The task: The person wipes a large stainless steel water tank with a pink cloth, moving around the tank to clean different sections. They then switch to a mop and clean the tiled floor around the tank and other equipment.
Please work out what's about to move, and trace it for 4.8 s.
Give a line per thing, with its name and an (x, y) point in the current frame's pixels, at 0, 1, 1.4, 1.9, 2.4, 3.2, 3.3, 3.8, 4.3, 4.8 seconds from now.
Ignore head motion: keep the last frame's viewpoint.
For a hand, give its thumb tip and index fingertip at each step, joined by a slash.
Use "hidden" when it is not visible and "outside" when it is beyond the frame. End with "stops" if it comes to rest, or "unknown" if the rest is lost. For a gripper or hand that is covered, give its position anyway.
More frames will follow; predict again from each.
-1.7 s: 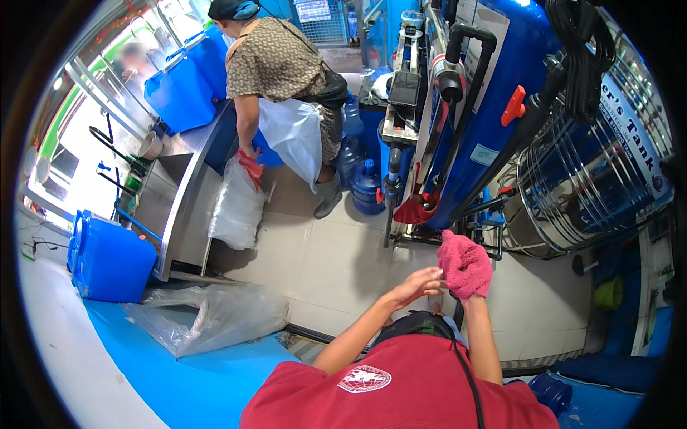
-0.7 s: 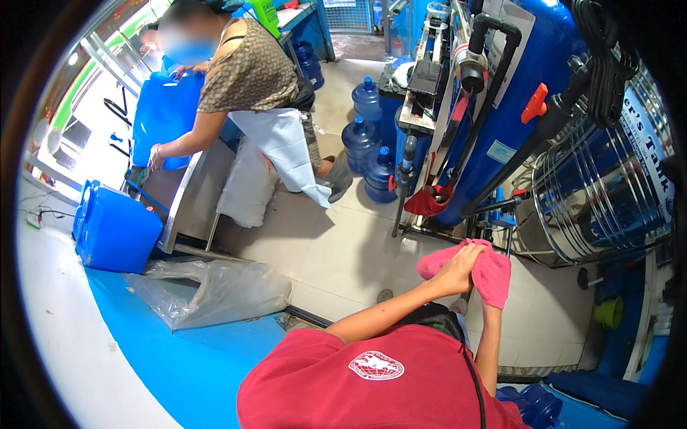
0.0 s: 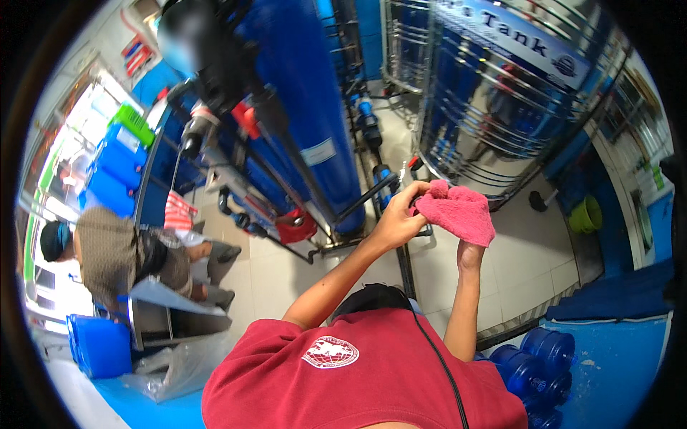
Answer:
pink cloth: (457, 212) (487, 80) (554, 109) (563, 97) (606, 155) (626, 144) (631, 145) (619, 161) (619, 160) (613, 172)
left hand: (435, 213)/(437, 193) (487, 91)/(471, 80) (536, 110)/(524, 95) (535, 105)/(524, 90) (600, 151)/(600, 141) (611, 143)/(609, 137) (621, 147)/(619, 138) (615, 159)/(612, 156) (588, 158)/(583, 161) (585, 174)/(580, 178)
right hand: (468, 216)/(464, 198) (484, 99)/(486, 82) (558, 119)/(561, 107) (583, 121)/(581, 105) (609, 155)/(606, 153) (628, 144)/(628, 143) (632, 144)/(633, 143) (620, 156)/(623, 155) (595, 138)/(592, 132) (602, 164)/(607, 162)

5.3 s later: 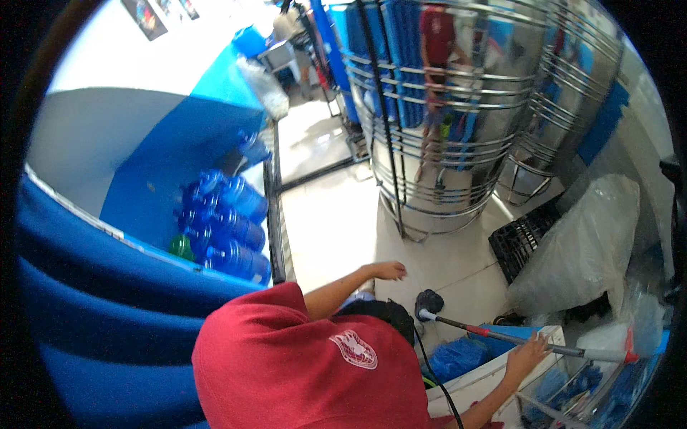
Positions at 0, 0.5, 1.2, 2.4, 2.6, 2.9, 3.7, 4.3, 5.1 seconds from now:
mop with grey and red handle: (505, 338) (498, 336) (422, 308) (375, 272) (358, 247) (318, 222) (299, 169) (289, 138) (245, 84)
left hand: (402, 278)/(404, 277) (305, 344)/(306, 346) (304, 299)/(310, 301) (388, 277)/(389, 280) (361, 243)/(362, 247) (324, 224)/(320, 223) (312, 173)/(314, 176) (284, 132)/(290, 133) (248, 67)/(259, 75)
right hand: (521, 347)/(533, 339) (522, 349)/(532, 341) (439, 326)/(447, 326) (380, 302)/(385, 300) (360, 262)/(365, 261) (317, 226)/(323, 226) (274, 171)/(287, 168) (285, 137)/(287, 140) (245, 119)/(246, 122)

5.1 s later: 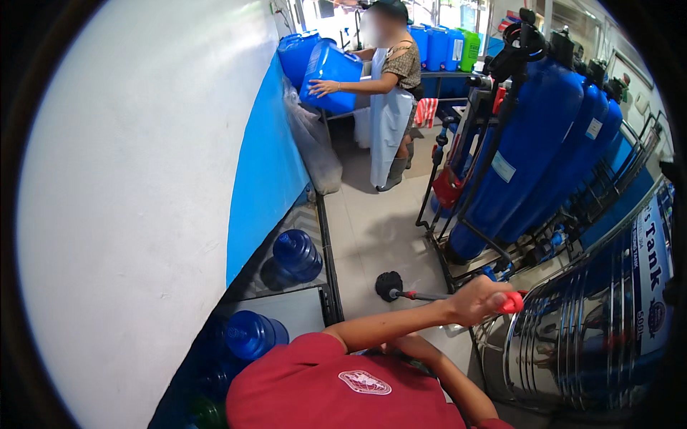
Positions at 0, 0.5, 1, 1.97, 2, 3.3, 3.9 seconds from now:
mop with grey and red handle: (438, 297) (428, 295) (434, 293) (481, 326) (483, 328) (415, 328) (460, 311)
left hand: (504, 297)/(498, 306) (508, 322)/(499, 320) (519, 324)/(510, 320) (470, 337)/(465, 333) (469, 337)/(464, 332) (407, 341)/(406, 340) (457, 326)/(459, 325)
right hand: (385, 336)/(384, 340) (375, 298)/(375, 311) (386, 299)/(385, 308) (565, 351)/(571, 347) (566, 351)/(571, 347) (510, 363)/(511, 353) (495, 389)/(505, 376)

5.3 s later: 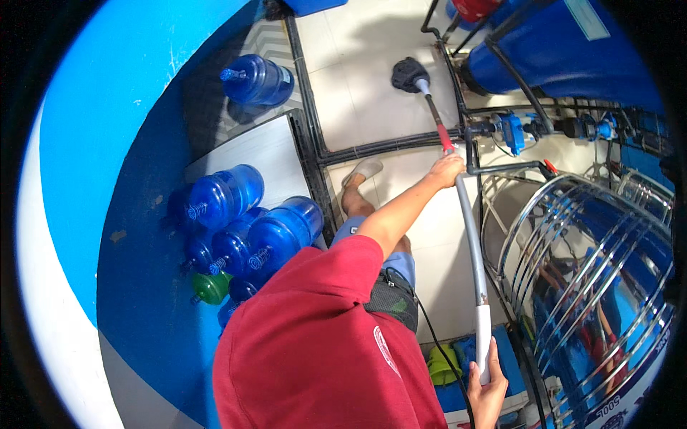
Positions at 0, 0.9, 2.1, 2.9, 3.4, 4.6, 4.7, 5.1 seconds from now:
mop with grey and red handle: (460, 188) (333, 96) (397, 125) (365, 64) (378, 87) outside outside (365, 21)
left hand: (455, 176)/(456, 176) (336, 98)/(336, 92) (389, 116)/(385, 110) (363, 71)/(368, 75) (382, 92)/(375, 97) outside outside (403, 72)/(405, 85)
right hand: (479, 365)/(498, 339) (383, 219)/(397, 192) (457, 251)/(472, 229) (464, 160)/(478, 133) (451, 217)/(474, 203) outside outside (354, 120)/(428, 98)

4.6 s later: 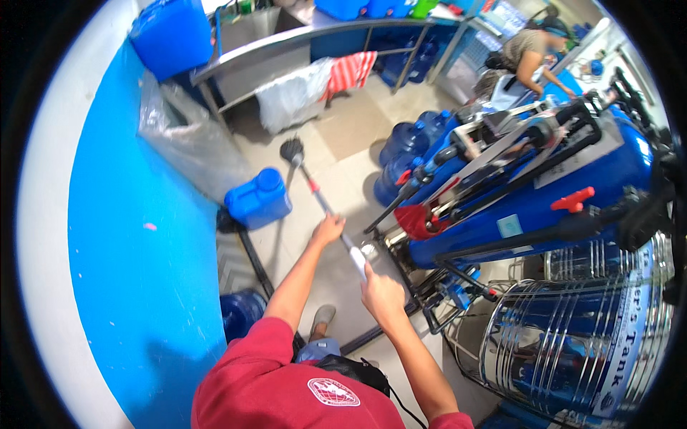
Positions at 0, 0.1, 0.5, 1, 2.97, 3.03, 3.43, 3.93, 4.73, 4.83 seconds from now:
mop with grey and red handle: (327, 209) (332, 222) (373, 317) (367, 304) (365, 251) (364, 257) (367, 318) (388, 329) (376, 334) (392, 346)
left hand: (345, 222)/(340, 216) (357, 239)/(352, 234) (396, 330)/(395, 332) (371, 307)/(376, 296) (367, 273)/(366, 261) (367, 277)/(368, 263) (375, 319)/(372, 311) (391, 331)/(391, 328) (362, 322)/(361, 320) (382, 339)/(381, 336)
right hand: (366, 284)/(370, 267) (385, 311)/(390, 291) outside/(460, 410) (421, 420)/(433, 396) (383, 347)/(390, 329) (386, 354)/(392, 336) outside/(417, 415) (490, 413)/(490, 388) (466, 407)/(462, 386) (487, 415)/(483, 395)

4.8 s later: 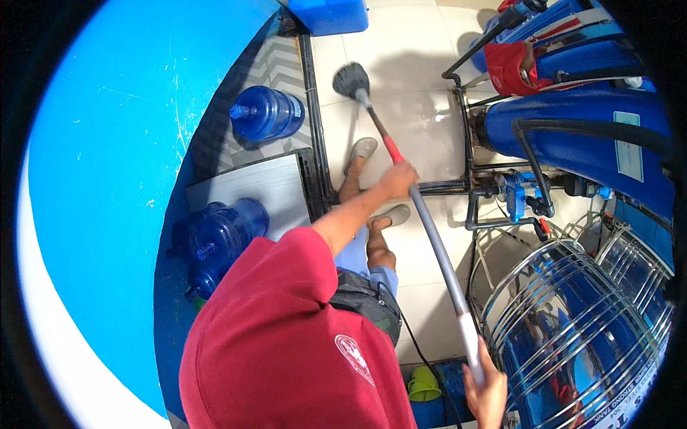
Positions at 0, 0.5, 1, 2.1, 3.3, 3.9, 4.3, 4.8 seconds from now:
mop with grey and red handle: (415, 195) (383, 192) (376, 138) (429, 295) (376, 224) (418, 292) (428, 282) (422, 244)
left hand: (410, 190)/(410, 186) (380, 185)/(382, 181) (367, 134)/(371, 130) (426, 296)/(426, 291) (364, 201)/(368, 197) (410, 281)/(417, 279) (426, 267)/(434, 265) (425, 230)/(426, 227)
right hand: (468, 370)/(483, 338) (445, 357)/(459, 328) (407, 202)/(411, 210) (436, 381)/(446, 369) (396, 288)/(397, 276) (413, 365)/(412, 355) (410, 353)/(411, 343) (402, 316)/(404, 306)

